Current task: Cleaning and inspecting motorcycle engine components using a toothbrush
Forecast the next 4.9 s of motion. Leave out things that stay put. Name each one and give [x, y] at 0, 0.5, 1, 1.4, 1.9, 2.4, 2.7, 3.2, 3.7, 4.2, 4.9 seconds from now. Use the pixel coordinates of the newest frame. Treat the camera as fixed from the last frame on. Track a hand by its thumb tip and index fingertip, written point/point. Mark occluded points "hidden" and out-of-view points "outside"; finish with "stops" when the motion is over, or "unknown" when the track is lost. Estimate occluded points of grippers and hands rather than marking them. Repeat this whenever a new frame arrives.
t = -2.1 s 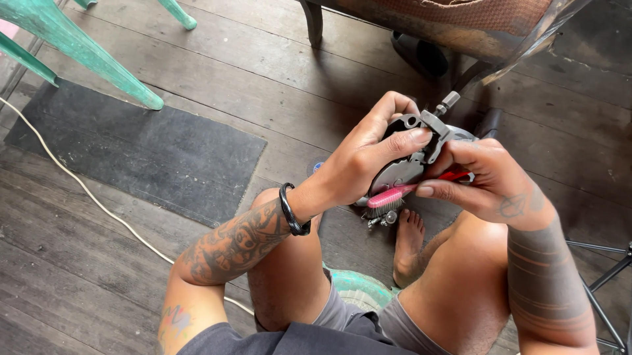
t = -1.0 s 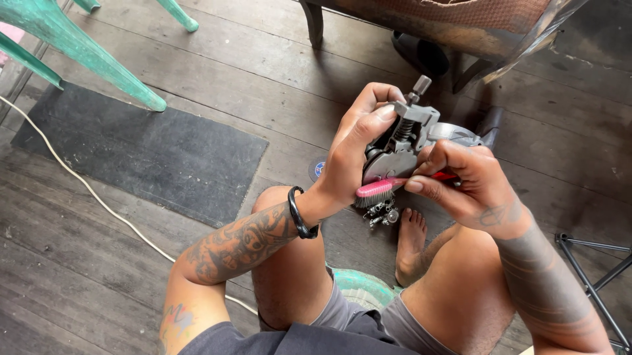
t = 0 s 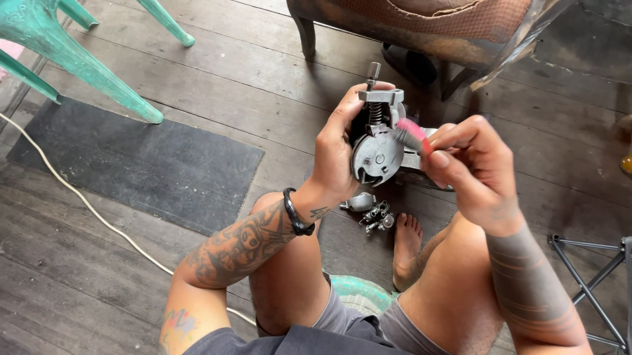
pink toothbrush: [430, 152] [387, 169] [380, 176] [389, 180] [385, 185] [393, 190] [393, 194] [389, 192] [387, 194] [413, 179] [405, 167]
metal gear selector with spring: [377, 134] [350, 112] [349, 121] [360, 129] [359, 129] [374, 143] [380, 153] [376, 156] [376, 158] [381, 150] [378, 145]
left hand: [358, 99]/[388, 90] [309, 96]/[336, 73] [309, 105]/[342, 81] [323, 111]/[361, 83] [316, 110]/[365, 84] [349, 105]/[390, 92] [367, 112]/[404, 104] [371, 115]/[397, 116] [378, 122]/[397, 135] [383, 113]/[402, 119] [391, 113]/[389, 131]
right hand: [437, 155]/[439, 150] [393, 176]/[387, 158] [386, 184]/[388, 178] [392, 188]/[396, 183] [388, 191]/[391, 185] [394, 195]/[404, 195] [394, 202]/[398, 199] [392, 201]/[396, 198] [392, 202]/[395, 203] [418, 182]/[418, 182] [402, 176]/[402, 164]

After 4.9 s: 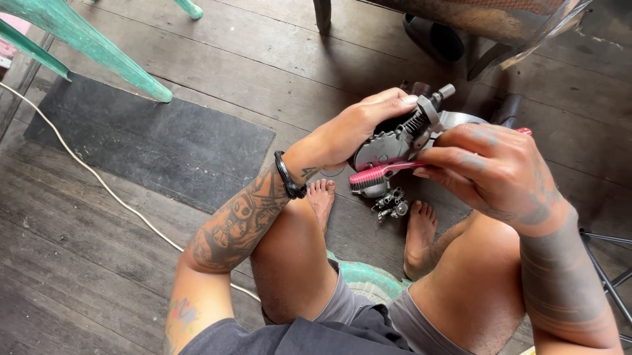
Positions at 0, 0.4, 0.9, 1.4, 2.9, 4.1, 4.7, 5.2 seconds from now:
pink toothbrush: [427, 162] [424, 156] [425, 157] [425, 158] [446, 123] [476, 82] [493, 85] [484, 108]
metal gear selector with spring: [397, 136] [396, 137] [397, 139] [396, 126] [379, 111] [375, 110] [402, 100] [417, 114]
left hand: [414, 100]/[410, 120] [412, 101]/[404, 117] [397, 104]/[418, 94] [377, 60]/[404, 103] [358, 62]/[406, 71] [360, 69]/[389, 91] [406, 64]/[404, 75] [433, 80]/[432, 89]
right hand: [423, 172]/[424, 158] [414, 166]/[432, 154] [415, 165]/[436, 161] [419, 161]/[429, 154] [442, 122]/[440, 119] [473, 86]/[480, 81] [487, 87]/[498, 82] [480, 111]/[486, 104]

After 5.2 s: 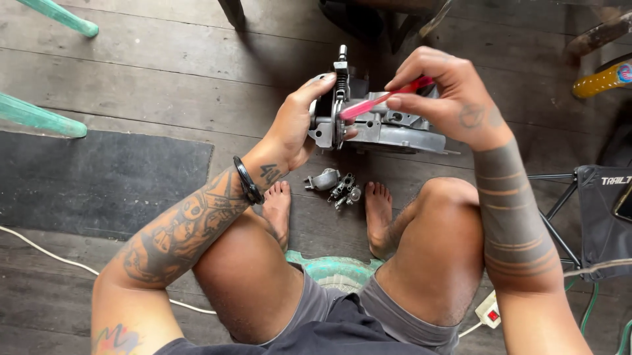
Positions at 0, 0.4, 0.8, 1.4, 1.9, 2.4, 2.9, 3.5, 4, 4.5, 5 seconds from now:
pink toothbrush: [389, 97] [376, 82] [333, 78] [368, 73] [381, 98] [375, 124] [388, 83] [505, 101] [520, 117] [533, 130] [543, 141]
metal gear selector with spring: [329, 112] [295, 129] [258, 137] [262, 155] [279, 163] [282, 158] [209, 168] [303, 229] [297, 211] stops
left hand: [334, 76]/[338, 85] [279, 110]/[285, 117] [245, 119]/[257, 107] [237, 127]/[267, 134] [255, 130]/[273, 143] [252, 132]/[299, 107] [175, 149]/[211, 134] [296, 212]/[319, 212] [289, 196]/[308, 191] [284, 194]/[305, 188] [281, 196]/[301, 190]
right hand: [386, 100]/[391, 91] [359, 88]/[367, 80] [316, 85]/[320, 78] [356, 74]/[359, 71] [378, 99]/[384, 98] [370, 122]/[377, 125] [377, 79]/[381, 83] [506, 82]/[490, 91] [586, 144]/[576, 144] unknown

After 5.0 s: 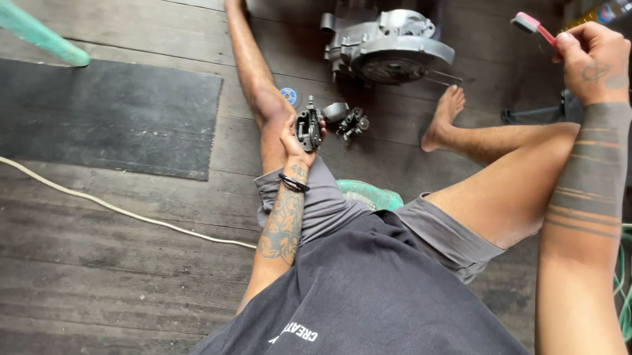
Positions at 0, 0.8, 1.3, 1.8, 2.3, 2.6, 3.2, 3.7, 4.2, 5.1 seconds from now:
pink toothbrush: [549, 37] outside outside outside outside outside outside outside outside outside
metal gear selector with spring: [308, 128] [318, 123] [360, 10] [348, 17] [367, 11] outside [371, 34] [367, 23] [365, 20] [360, 3]
left hand: [294, 116]/[315, 111] [305, 108]/[327, 107] outside outside outside outside outside/[368, 11] outside outside outside
right hand: [561, 37]/[556, 44] [501, 2]/[494, 4] outside outside outside outside outside outside outside outside

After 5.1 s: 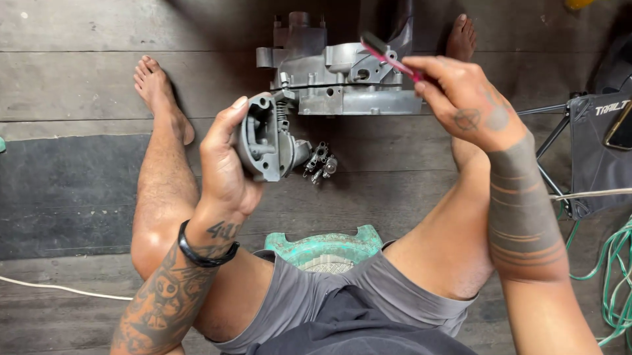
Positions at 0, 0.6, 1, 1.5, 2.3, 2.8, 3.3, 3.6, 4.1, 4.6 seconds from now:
pink toothbrush: [405, 69] [444, 66] [367, 107] [338, 112] [318, 131] [326, 130] [326, 122] [330, 121] [347, 131] [328, 133]
metal gear selector with spring: [267, 135] [251, 136] [285, 146] [283, 147] [270, 113] [278, 114] [271, 112] [287, 120] [307, 145] [295, 136]
left hand: [242, 101]/[266, 100] [222, 102]/[247, 96] [266, 112]/[283, 106] [270, 111]/[276, 103] [294, 109]/[274, 75] [300, 111]/[287, 81] [298, 110]/[284, 82] [301, 107]/[292, 86] [301, 115]/[302, 102] [300, 109]/[292, 90]
right hand: [421, 80]/[407, 57] [432, 104]/[418, 84] [383, 116]/[370, 104] [346, 107]/[339, 109] [327, 142]/[310, 131] [328, 140]/[317, 134] [334, 136]/[327, 131] [342, 135]/[337, 130] [343, 146]/[337, 139] [339, 150]/[328, 135]

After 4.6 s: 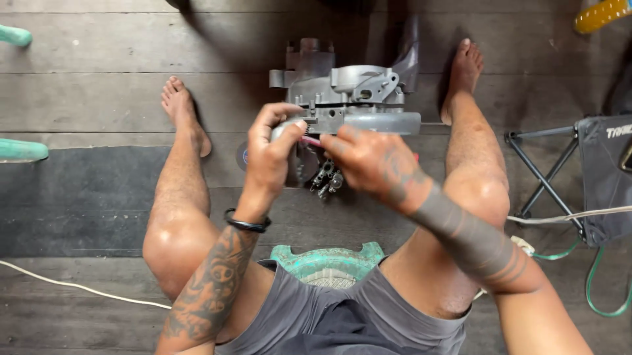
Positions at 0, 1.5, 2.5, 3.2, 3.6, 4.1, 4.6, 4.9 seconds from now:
pink toothbrush: [322, 144] [368, 72] [363, 73] [355, 91] [343, 108] [340, 107] [353, 107] [386, 91]
metal gear selector with spring: [292, 146] [298, 119] [243, 146] [241, 148] [258, 159] [247, 151] [248, 158] [246, 176]
left hand: [297, 121]/[292, 105] [279, 82]/[302, 81] [261, 135]/[253, 99] [268, 137]/[238, 104] [290, 154]/[245, 118] [271, 145]/[224, 101] [269, 153]/[235, 105] [271, 171]/[232, 122]
right hand: [332, 160]/[322, 146] [360, 70]/[358, 65] [357, 81]/[358, 70] [349, 91]/[351, 81] [341, 107]/[344, 97] [340, 101]/[344, 90] [368, 103]/[372, 97] [392, 107]/[389, 88]

